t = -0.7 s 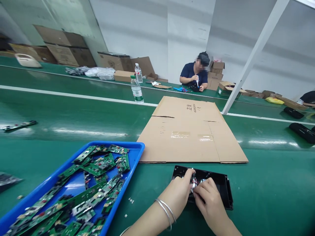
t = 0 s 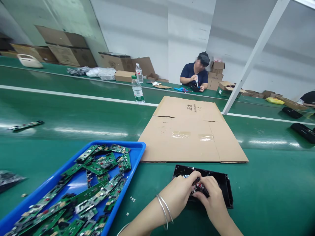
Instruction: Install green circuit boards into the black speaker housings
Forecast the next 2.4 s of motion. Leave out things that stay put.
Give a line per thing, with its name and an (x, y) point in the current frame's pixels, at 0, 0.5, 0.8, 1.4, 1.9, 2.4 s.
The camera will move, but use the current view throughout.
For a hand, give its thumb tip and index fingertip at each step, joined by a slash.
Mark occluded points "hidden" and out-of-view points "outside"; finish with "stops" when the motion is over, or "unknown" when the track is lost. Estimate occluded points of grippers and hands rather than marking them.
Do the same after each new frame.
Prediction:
green circuit board: (195, 186) (195, 185) (190, 182) (192, 179) (193, 179) (195, 186)
left hand: (191, 187)/(200, 181) (187, 190)/(195, 183) (185, 183)/(190, 178) (191, 181)/(194, 176) (191, 182)/(196, 176) (190, 188)/(199, 187)
right hand: (195, 189)/(195, 188) (192, 191)/(193, 188) (200, 183)/(199, 182) (200, 185)/(197, 189) (200, 186)/(199, 192) (196, 190)/(194, 186)

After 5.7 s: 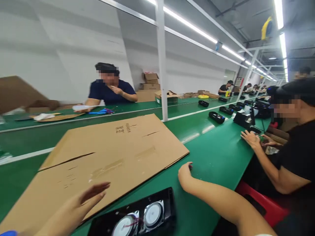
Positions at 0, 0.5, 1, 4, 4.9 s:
black speaker housing: (135, 218) (135, 218) (135, 218) hidden (123, 226)

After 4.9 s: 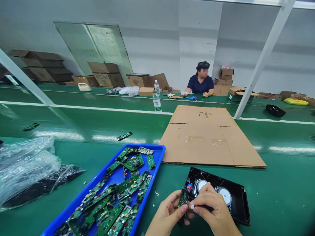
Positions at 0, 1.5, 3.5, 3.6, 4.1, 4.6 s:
green circuit board: (184, 205) (185, 211) (198, 210) (201, 208) (199, 190) (200, 190)
left hand: (189, 204)/(190, 194) (189, 209)/(191, 198) (205, 216)/(199, 197) (206, 209)/(201, 194) (199, 192)/(200, 182) (202, 192)/(199, 187)
right hand: (193, 206)/(189, 211) (194, 206)/(191, 206) (216, 182)/(210, 182) (217, 181)/(212, 181) (209, 191)/(206, 195) (211, 191)/(208, 197)

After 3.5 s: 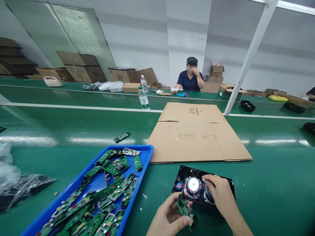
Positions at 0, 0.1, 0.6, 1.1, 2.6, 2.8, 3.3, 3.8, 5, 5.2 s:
green circuit board: (186, 210) (189, 207) (188, 188) (189, 188) (186, 191) (186, 191) (185, 192) (185, 192) (185, 185) (187, 185)
left hand: (193, 215)/(188, 196) (195, 208)/(190, 192) (188, 190)/(189, 180) (191, 191)/(188, 185) (186, 194)/(191, 187) (186, 194)/(192, 188) (189, 193)/(191, 191) (188, 193)/(192, 189) (188, 185)/(184, 188) (190, 185)/(187, 187)
right hand: (206, 179)/(200, 179) (207, 178)/(202, 178) (198, 188)/(196, 193) (200, 188)/(198, 194) (199, 189)/(196, 194) (197, 189)/(192, 182) (196, 189)/(193, 190) (197, 189)/(193, 191) (201, 189)/(197, 191) (199, 190)/(196, 193)

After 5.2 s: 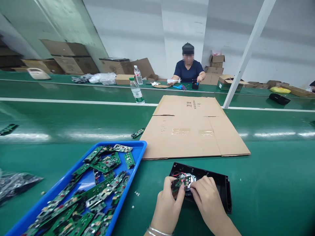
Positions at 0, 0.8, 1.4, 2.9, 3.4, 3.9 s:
black speaker housing: (200, 187) (200, 187) (200, 187) hidden (294, 174) (294, 174)
green circuit board: (181, 183) (184, 187) (185, 189) hidden hidden hidden
green circuit board: (138, 133) (138, 133) (138, 133) (138, 132) (158, 152) (192, 185)
left hand: (184, 183)/(180, 185) (183, 190)/(189, 189) (186, 191)/(191, 192) (143, 129)/(139, 134) unknown
right hand: (193, 188)/(190, 191) (193, 186)/(191, 181) (194, 189)/(190, 189) unknown

